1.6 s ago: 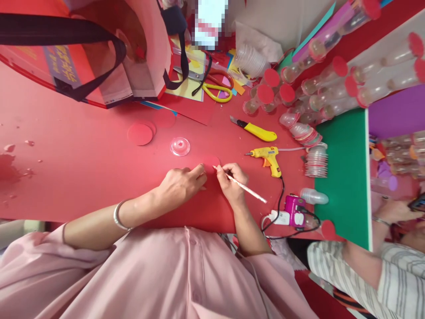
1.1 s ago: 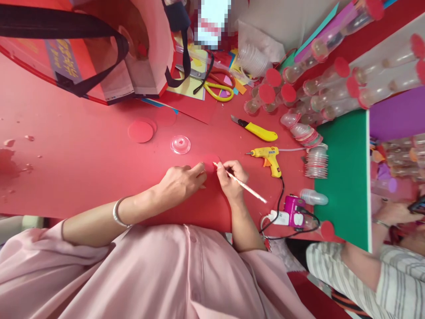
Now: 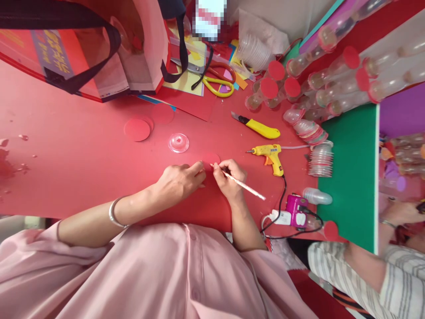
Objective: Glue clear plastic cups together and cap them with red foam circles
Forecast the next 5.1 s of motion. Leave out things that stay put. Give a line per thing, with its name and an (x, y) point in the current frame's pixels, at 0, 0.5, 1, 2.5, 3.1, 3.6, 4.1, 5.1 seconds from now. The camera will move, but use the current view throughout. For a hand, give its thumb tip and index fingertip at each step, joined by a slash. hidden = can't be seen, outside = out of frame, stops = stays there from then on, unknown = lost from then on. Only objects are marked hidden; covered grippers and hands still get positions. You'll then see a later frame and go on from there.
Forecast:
white patterned pencil: (239, 183) (240, 182) (240, 182) (240, 182) (240, 184) (239, 187) (246, 180) (213, 100)
right hand: (215, 166)/(219, 171) (216, 166)/(220, 172) (216, 166)/(220, 172) (218, 164)/(221, 170) (219, 166)/(223, 173) (218, 169)/(222, 175) (228, 164)/(228, 161) (218, 139)/(215, 141)

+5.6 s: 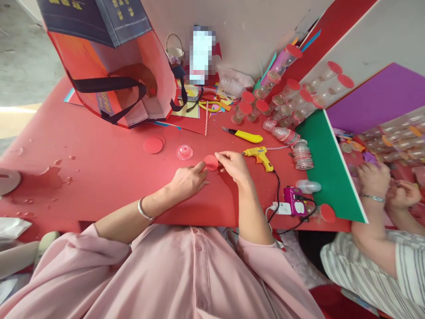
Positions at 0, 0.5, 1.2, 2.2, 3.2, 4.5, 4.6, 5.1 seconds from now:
red foam circle: (211, 162) (205, 166) (204, 175) (203, 161) (201, 159) (197, 157) stops
left hand: (207, 181)/(203, 176) (189, 154)/(189, 153) (193, 155)/(187, 147) (196, 152)/(192, 147) (195, 150)/(190, 147) (194, 155)/(188, 142) stops
right hand: (217, 153)/(215, 157) (215, 170)/(211, 163) (205, 181)/(206, 181) (200, 176)/(202, 163) (199, 175)/(200, 163) (241, 163)/(240, 156) (240, 163)/(240, 157) (230, 164)/(228, 159)

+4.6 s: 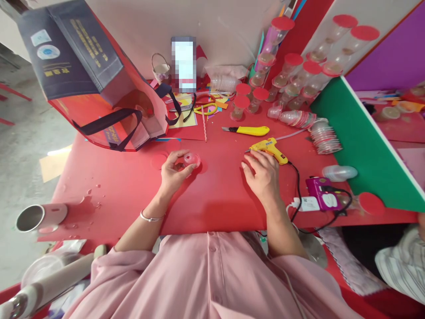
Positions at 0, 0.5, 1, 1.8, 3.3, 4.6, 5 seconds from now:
small clear plastic cup: (191, 160) (192, 160) (185, 158) (186, 158) (186, 152) stops
yellow hot glue gun: (268, 147) (268, 147) (268, 147) (264, 147) (253, 154) stops
left hand: (195, 166)/(188, 152) (195, 165)/(188, 153) (184, 158)/(183, 148) (190, 162)/(179, 148) (175, 148)/(175, 145) (265, 111)/(261, 109) (262, 97)/(260, 110)
right hand: (245, 163)/(244, 157) (234, 167)/(232, 161) (269, 160)/(278, 143) (270, 159)/(273, 148) (265, 164)/(265, 151) (276, 105)/(273, 111) (281, 109)/(276, 116)

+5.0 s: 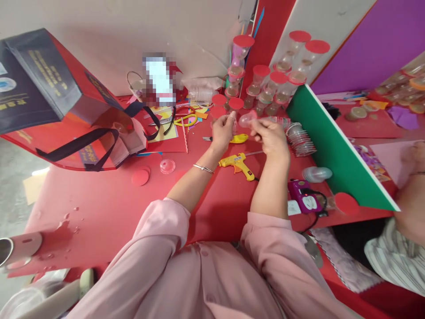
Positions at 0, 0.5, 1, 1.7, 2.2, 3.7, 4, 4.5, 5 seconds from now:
small clear plastic cup: (245, 121) (212, 137) (190, 177) (201, 194) (208, 193) (190, 196) (193, 195) (187, 195) (192, 194)
left hand: (233, 109)/(234, 121) (213, 124)/(214, 127) (191, 178)/(194, 167) (200, 202)/(189, 182) (189, 194)/(184, 184) (186, 198)/(192, 183) (189, 202)/(190, 181) (192, 203)/(189, 185) (193, 204)/(193, 182)
right hand: (252, 120)/(250, 125) (249, 119)/(253, 114) (196, 164)/(189, 145) (205, 198)/(199, 182) (206, 198)/(208, 181) (191, 202)/(194, 183) (192, 200)/(197, 185) (189, 201)/(196, 187) (194, 199)/(197, 185)

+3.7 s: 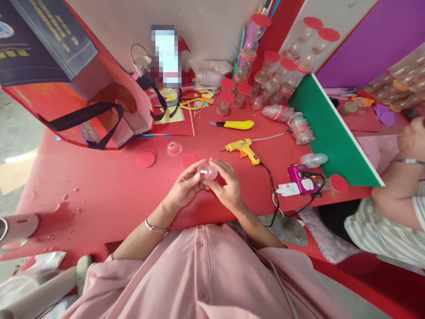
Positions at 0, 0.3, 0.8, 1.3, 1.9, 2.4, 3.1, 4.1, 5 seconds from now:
small clear plastic cup: (207, 172) (210, 172) (203, 172) (209, 171) (206, 182) (212, 176) (223, 166) (219, 167) (215, 170)
left hand: (200, 175)/(204, 163) (204, 179)/(202, 161) (207, 181)/(201, 165) (207, 182)/(205, 162) (209, 182)/(205, 186) (200, 173)/(200, 186) (214, 188)/(217, 192) (209, 179)/(209, 189) (204, 176)/(204, 167)
right hand: (205, 180)/(209, 161) (205, 178)/(211, 163) (202, 180)/(208, 166) (206, 178)/(211, 164) (199, 194)/(199, 176) (211, 181)/(208, 167) (219, 175)/(222, 163) (223, 173)/(221, 160) (224, 167)/(213, 164)

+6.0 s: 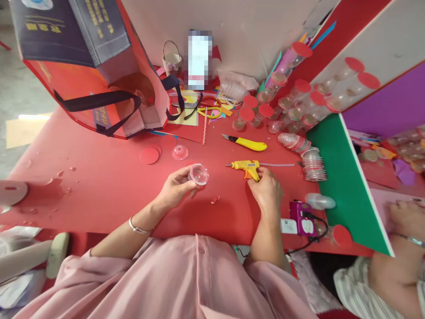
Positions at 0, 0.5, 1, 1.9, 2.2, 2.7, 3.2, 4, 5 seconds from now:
yellow hot glue gun: (248, 167) (247, 169) (240, 173) (238, 176) (238, 177) (237, 177) (235, 179) (233, 182) (230, 183)
left hand: (196, 184)/(199, 167) (189, 177)/(193, 160) (187, 182)/(190, 166) (187, 183)/(191, 167) (187, 184)/(191, 166) (187, 182)/(191, 166) stops
right hand: (253, 179)/(257, 169) (246, 184)/(250, 177) (231, 180)/(243, 182) (234, 184)/(242, 184) (235, 184)/(243, 184) (235, 185)/(242, 185) (236, 187)/(241, 184) (235, 190)/(239, 186) (234, 190)/(235, 182)

